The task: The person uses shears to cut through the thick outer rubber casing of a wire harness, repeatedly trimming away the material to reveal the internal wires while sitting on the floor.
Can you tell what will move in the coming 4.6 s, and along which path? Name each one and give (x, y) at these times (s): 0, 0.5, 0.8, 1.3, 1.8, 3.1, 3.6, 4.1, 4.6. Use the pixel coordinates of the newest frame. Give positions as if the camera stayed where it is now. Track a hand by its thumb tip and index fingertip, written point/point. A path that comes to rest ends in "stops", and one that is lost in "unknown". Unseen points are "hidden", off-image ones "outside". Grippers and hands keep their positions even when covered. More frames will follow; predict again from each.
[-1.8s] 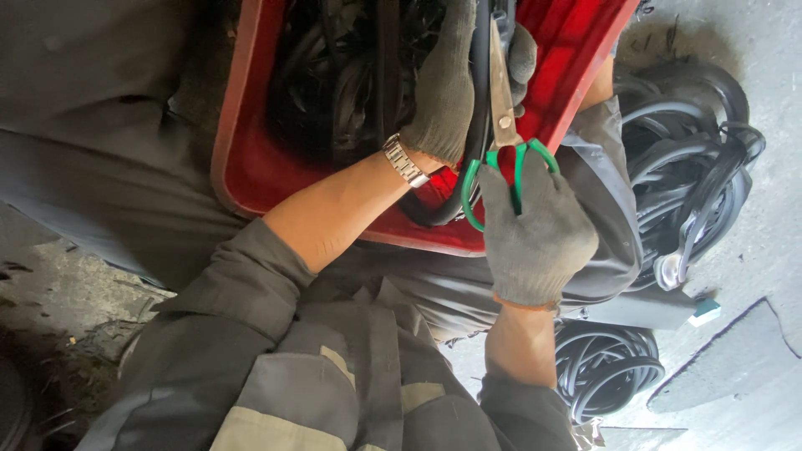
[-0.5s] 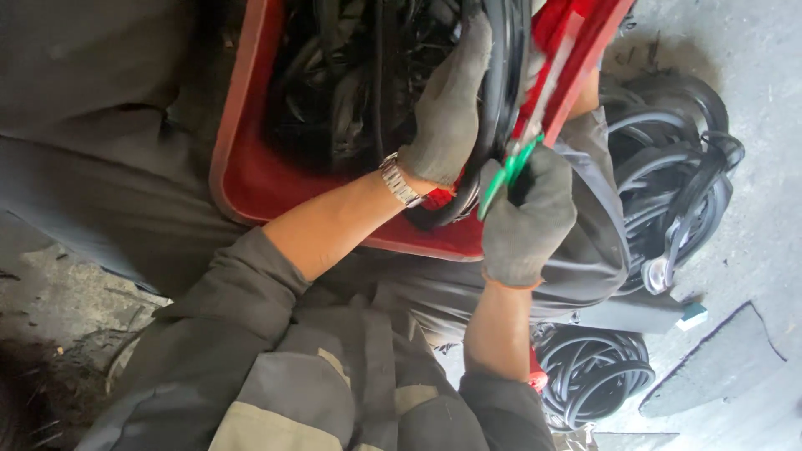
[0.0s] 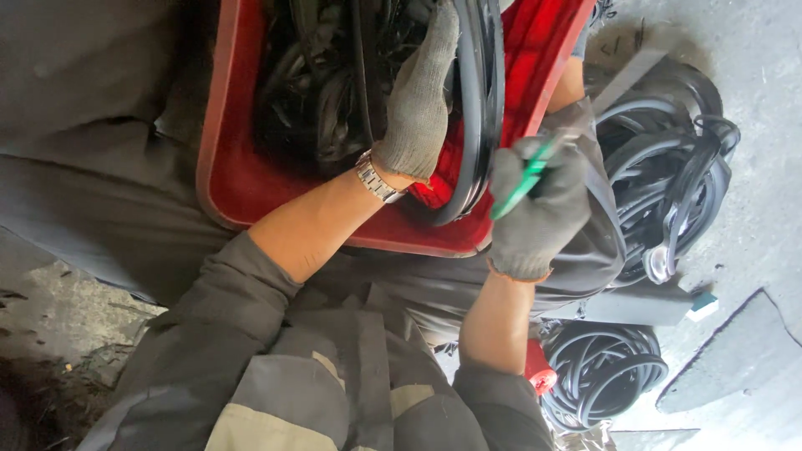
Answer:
green-handled shears: (561, 138) (579, 147) (571, 119) (544, 91) (509, 152) (429, 148) (443, 119) (482, 117) (425, 148)
black rubber casing loop: (481, 106) (474, 113) (461, 115) (424, 113) (521, 100) (432, 47) (444, 53) (469, 55) (430, 52)
left hand: (440, 39)/(461, 14) (439, 50)/(455, 21) (424, 21)/(457, 7) (392, 29)/(419, 18) (501, 0)/outside outside/(431, 1) (445, 6)/outside (465, 8)/outside outside
right hand: (511, 155)/(530, 149) (528, 149)/(531, 153) (542, 134)/(544, 138) (487, 114)/(498, 109) (499, 164)/(508, 150) (414, 173)/(432, 160) (428, 148)/(440, 143) (472, 145)/(465, 132) (417, 175)/(435, 154)

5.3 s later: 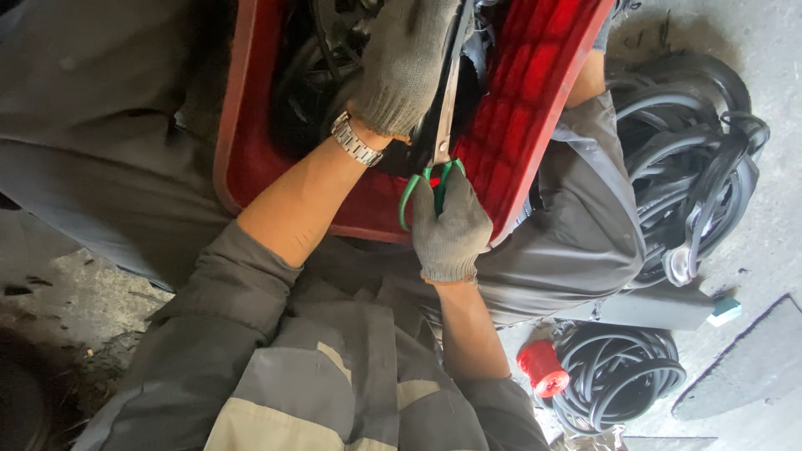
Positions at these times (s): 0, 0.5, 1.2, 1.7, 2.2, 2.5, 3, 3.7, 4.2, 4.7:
green-handled shears: (441, 153) (467, 126) (454, 157) (443, 158) (462, 130) (489, 99) (487, 140) (441, 174) (457, 144) (508, 84)
black rubber casing loop: (441, 75) (461, 78) (456, 85) (442, 82) (460, 82) (477, 83) (466, 94) (458, 85) (460, 87) (481, 100)
left hand: (457, 26)/outside (475, 43)/(475, 32) (465, 34)/outside (448, 24)/(446, 8) (473, 41)/(471, 35) (485, 46)/outside (469, 25)/outside (460, 21)/(459, 1) (472, 42)/(467, 27) (501, 30)/outside
right hand: (425, 178)/(449, 162) (448, 150)/(461, 146) (444, 182)/(461, 164) (428, 185)/(452, 166) (444, 154)/(463, 146) (480, 121)/(484, 118) (483, 167)/(461, 164) (427, 199)/(444, 187) (443, 167)/(457, 161) (502, 105)/(498, 107)

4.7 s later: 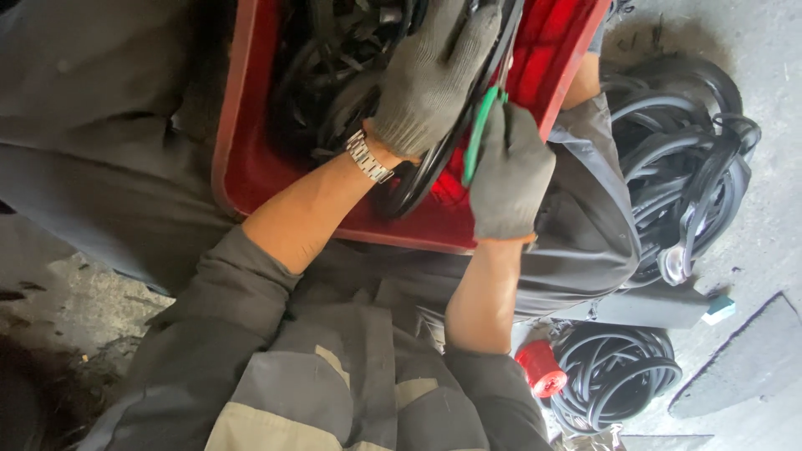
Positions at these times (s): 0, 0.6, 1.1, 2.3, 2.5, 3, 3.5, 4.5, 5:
green-handled shears: (500, 85) (484, 149) (474, 166) (467, 131) (473, 120) (502, 87) (473, 177) (458, 146) (523, 87)
black rubber casing loop: (474, 100) (466, 93) (490, 85) (465, 94) (468, 92) (484, 83) (478, 109) (459, 99) (470, 111)
left hand: (492, 31)/outside (488, 10)/outside (507, 27)/(500, 10) (472, 46)/outside (474, 40)/outside (487, 46)/outside (498, 46)/outside (466, 47)/(474, 5) (488, 44)/outside
right hand: (495, 106)/(490, 108) (493, 166)/(463, 165) (463, 197)/(452, 183) (452, 155)/(462, 150) (462, 144)/(470, 138) (497, 112)/(490, 111) (472, 201)/(453, 203) (444, 169)/(456, 166) (513, 114)/(490, 121)

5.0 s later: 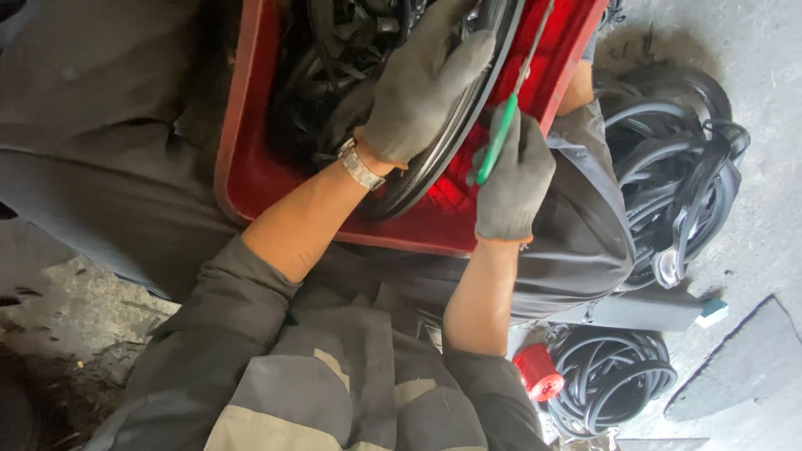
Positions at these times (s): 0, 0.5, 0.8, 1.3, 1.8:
green-handled shears: (518, 88) (489, 204) (483, 164) (443, 163) (459, 136)
black rubber casing loop: (466, 110) (549, 119) (497, 88) (455, 90) (460, 89)
left hand: (482, 44)/outside (544, 67)/(539, 29) (514, 57)/(500, 20) (462, 31)/outside (464, 38)/outside
right hand: (509, 114)/(486, 122) (507, 171)/(485, 153) (478, 189)/(455, 180) (430, 182)/(447, 169) (445, 158)/(458, 150)

